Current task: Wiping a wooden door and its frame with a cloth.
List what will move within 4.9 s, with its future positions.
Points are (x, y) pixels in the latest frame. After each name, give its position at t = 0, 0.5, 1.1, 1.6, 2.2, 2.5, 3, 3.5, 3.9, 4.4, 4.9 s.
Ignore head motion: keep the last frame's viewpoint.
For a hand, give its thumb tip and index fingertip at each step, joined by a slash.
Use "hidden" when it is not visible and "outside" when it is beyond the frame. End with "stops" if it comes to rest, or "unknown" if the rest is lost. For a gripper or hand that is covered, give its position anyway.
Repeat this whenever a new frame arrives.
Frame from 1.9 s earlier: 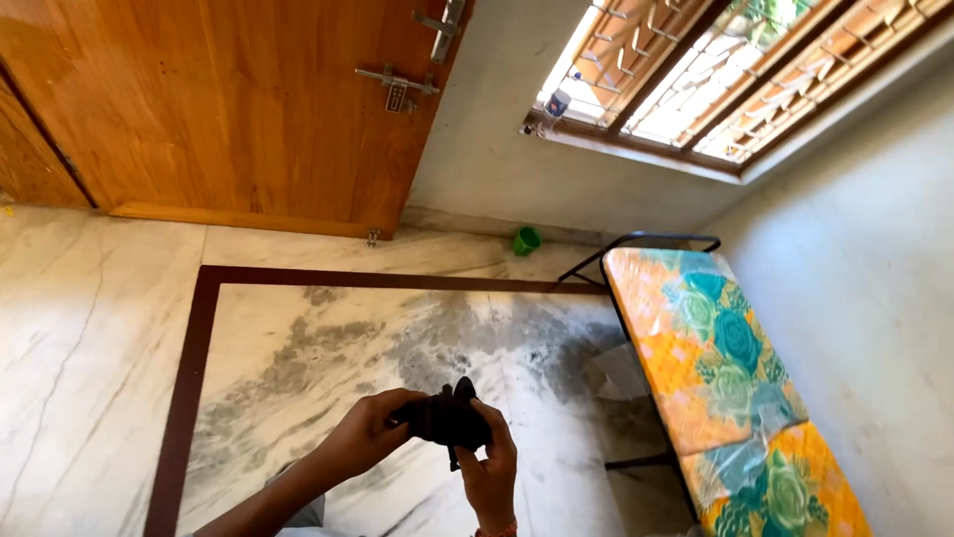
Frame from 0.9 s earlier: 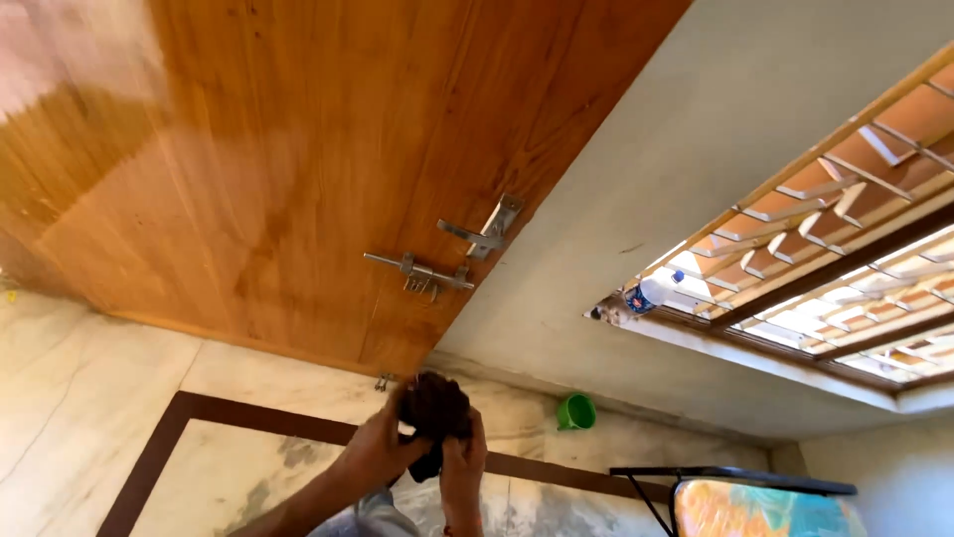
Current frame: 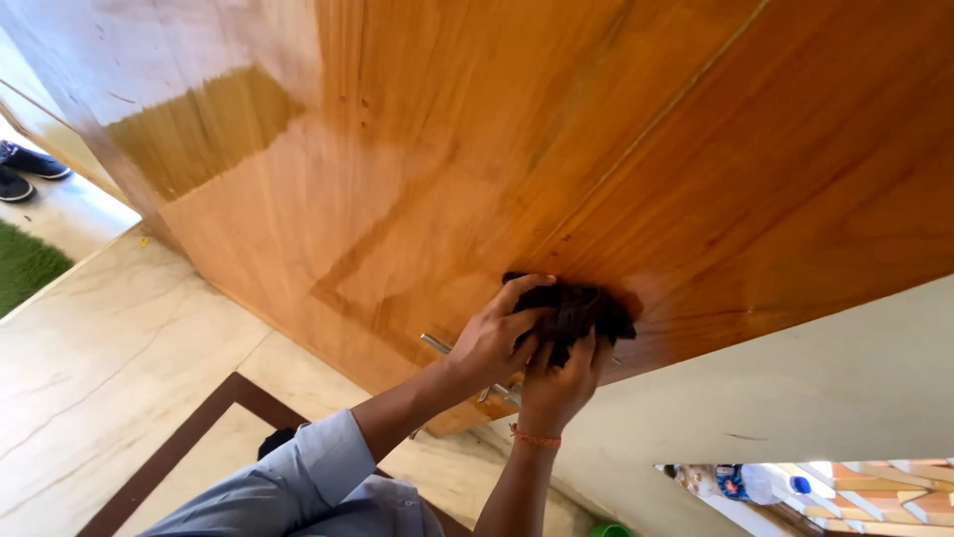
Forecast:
black cloth: (574, 313) (523, 274) (570, 279) (628, 351) (533, 302) (590, 345) (428, 231) (505, 299) (379, 211) (585, 335) (536, 313)
left hand: (530, 331)/(542, 308) (465, 279)/(475, 254) (505, 285)/(518, 266) (576, 358)/(588, 331) (503, 315)/(503, 272) (559, 364)/(582, 323) (415, 251)/(420, 209) (447, 284)/(466, 262) (348, 207)/(332, 169) (550, 336)/(567, 304) (467, 270)/(452, 260)
right hand: (546, 330)/(580, 310) (469, 284)/(511, 257) (539, 280)/(566, 273) (606, 347)/(635, 353) (522, 329)/(532, 316) (580, 360)/(601, 352) (447, 271)/(462, 250) (499, 299)/(528, 294) (415, 257)/(429, 234) (571, 350)/(622, 340) (575, 335)/(614, 335)

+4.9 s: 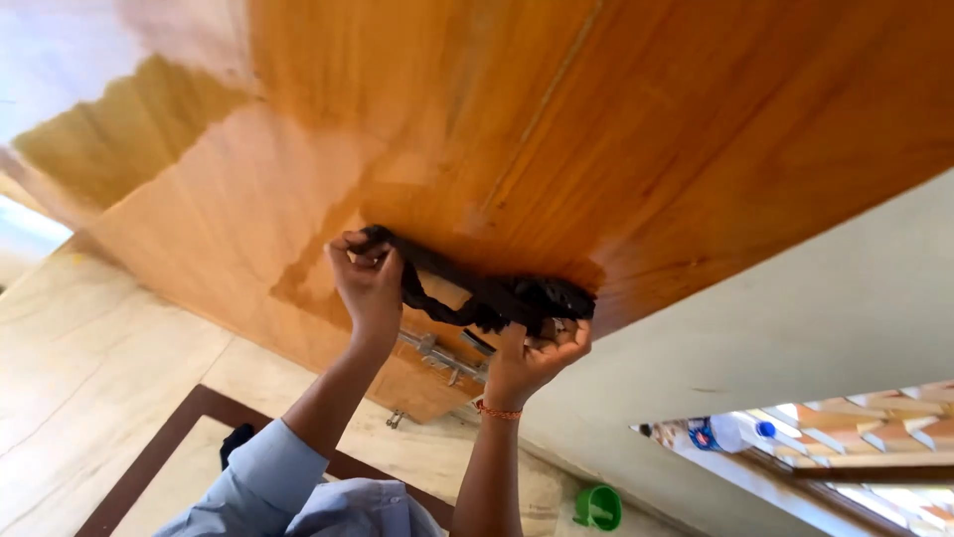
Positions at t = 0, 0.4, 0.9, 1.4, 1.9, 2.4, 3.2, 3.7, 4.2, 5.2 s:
black cloth: (480, 292) (430, 254) (388, 216) (540, 283) (330, 155) (582, 275) (379, 215) (255, 134) (476, 256) (441, 247)
left hand: (405, 255)/(386, 245) (399, 245)/(412, 244) (361, 210)/(356, 192) (480, 297)/(499, 263) (348, 173)/(300, 121) (546, 309)/(572, 238) (375, 261)/(362, 194) (267, 187)/(259, 123) (480, 308)/(475, 242) (414, 265)/(431, 234)
right hand: (523, 311)/(561, 307) (434, 279)/(461, 251) (386, 253)/(426, 232) (521, 296)/(585, 305) (379, 199)/(373, 160) (553, 295)/(600, 288) (368, 242)/(412, 214) (257, 177)/(290, 151) (476, 283)/(496, 266) (449, 275)/(469, 254)

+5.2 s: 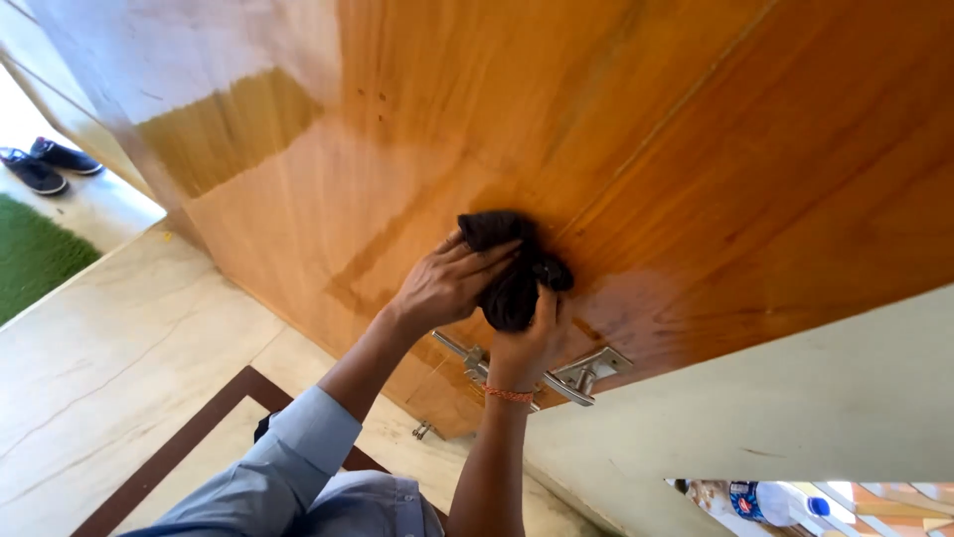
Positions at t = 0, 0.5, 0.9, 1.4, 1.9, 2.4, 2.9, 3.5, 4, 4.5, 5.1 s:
black cloth: (513, 268) (540, 280) (410, 188) (339, 64) (346, 81) (310, 100) (250, 89) (397, 169) (543, 221) (630, 337) (698, 306)
left hand: (486, 282)/(506, 256) (502, 307)/(529, 263) (390, 216)/(406, 189) (290, 103)/(303, 45) (304, 141)/(326, 83) (313, 140)/(299, 66) (271, 128)/(251, 73) (407, 181)/(403, 151) (519, 226)/(536, 189) (603, 349)/(632, 325) (625, 292)/(655, 272)
right hand: (515, 296)/(537, 279) (530, 287)/(556, 293) (408, 207)/(428, 195) (326, 126)/(353, 84) (334, 128)/(360, 104) (329, 143)/(344, 124) (275, 127)/(290, 103) (410, 191)/(430, 177) (570, 271)/(601, 244) (630, 368)/(671, 357) (673, 336)/(728, 337)

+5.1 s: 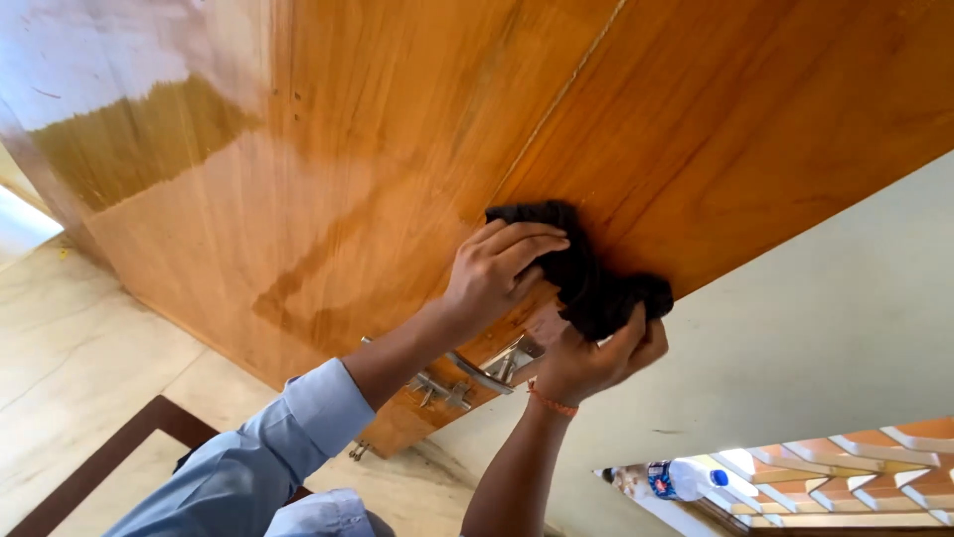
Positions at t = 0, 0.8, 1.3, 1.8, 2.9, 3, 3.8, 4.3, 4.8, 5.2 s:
black cloth: (587, 276) (591, 315) (594, 326) (592, 334) (558, 385) (538, 414) (537, 460) (557, 434) (593, 399) (552, 427)
wooden door: (402, 186) (402, 186) (402, 186) (402, 186) (297, 247) (251, 281) (185, 308) (266, 224) (292, 175) (292, 172)
left hand: (528, 267)/(548, 245) (560, 312)/(570, 297) (556, 327)/(562, 316) (599, 374)/(603, 335) (578, 410)/(553, 392) (560, 436)/(531, 418) (524, 481)/(492, 454) (583, 469)/(550, 437) (635, 444)/(592, 397) (585, 459)/(545, 430)
right hand: (572, 306)/(614, 302) (614, 342)/(637, 324) (601, 334)/(632, 316) (566, 351)/(568, 338) (562, 361)/(537, 337) (538, 375)/(508, 362) (533, 438)/(519, 413) (562, 413)/(538, 402) (595, 412)/(575, 377) (572, 422)/(537, 390)

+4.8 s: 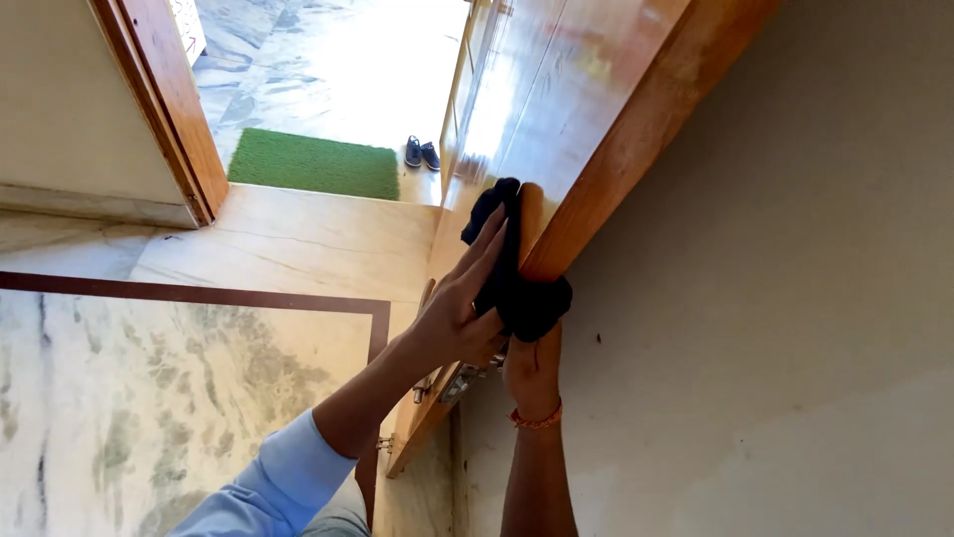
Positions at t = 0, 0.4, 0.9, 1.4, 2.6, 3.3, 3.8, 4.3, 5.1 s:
black cloth: (516, 277) (484, 306) (471, 303) (506, 258) (527, 255) (556, 298) (553, 301) (542, 296) (571, 284)
wooden door: (537, 179) (535, 180) (537, 175) (562, 145) (560, 145) (558, 154) (568, 173) (563, 159) (584, 146)
left hand: (502, 303)/(500, 230) (476, 331)/(468, 266) (474, 338)/(459, 265) (506, 315)/(509, 228) (502, 302)/(499, 212) (535, 338)/(513, 255) (543, 330)/(522, 253) (537, 334)/(522, 252) (554, 338)/(534, 246)
right hand: (522, 331)/(534, 295) (507, 341)/(510, 307) (496, 320)/(501, 283) (526, 285)/(520, 256) (548, 291)/(553, 261) (547, 324)/(554, 292) (582, 323)/(574, 294) (568, 325)/(565, 298) (587, 318)/(590, 285)

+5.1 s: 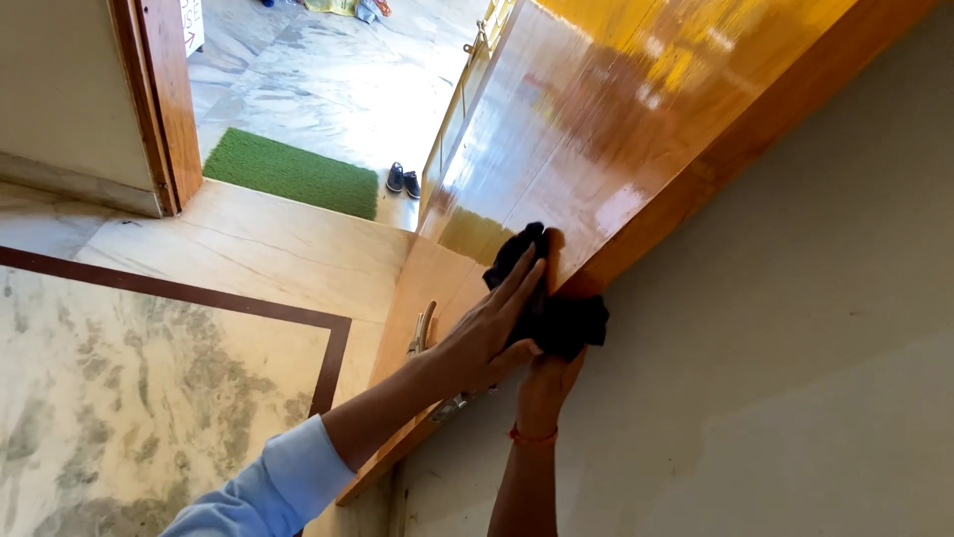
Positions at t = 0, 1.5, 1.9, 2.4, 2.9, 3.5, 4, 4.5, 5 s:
black cloth: (549, 304) (506, 368) (501, 349) (514, 304) (523, 302) (515, 249) (508, 239) (526, 286) (524, 230)
wooden door: (566, 194) (549, 199) (549, 178) stops
left hand: (531, 346)/(523, 266) (474, 368)/(490, 302) (471, 351)/(497, 302) (499, 268)/(509, 245) (502, 279)/(515, 281) (486, 252)/(511, 241) (491, 249)/(514, 238) (494, 281)/(516, 282) (504, 233)/(526, 208)
right hand: (558, 337)/(562, 310) (510, 381)/(559, 375) (508, 382)/(537, 380) (505, 322)/(526, 337) (513, 310)/(528, 333) (504, 247)/(528, 262) (518, 238)/(519, 243) (504, 283)/(514, 286) (515, 261)/(523, 255)

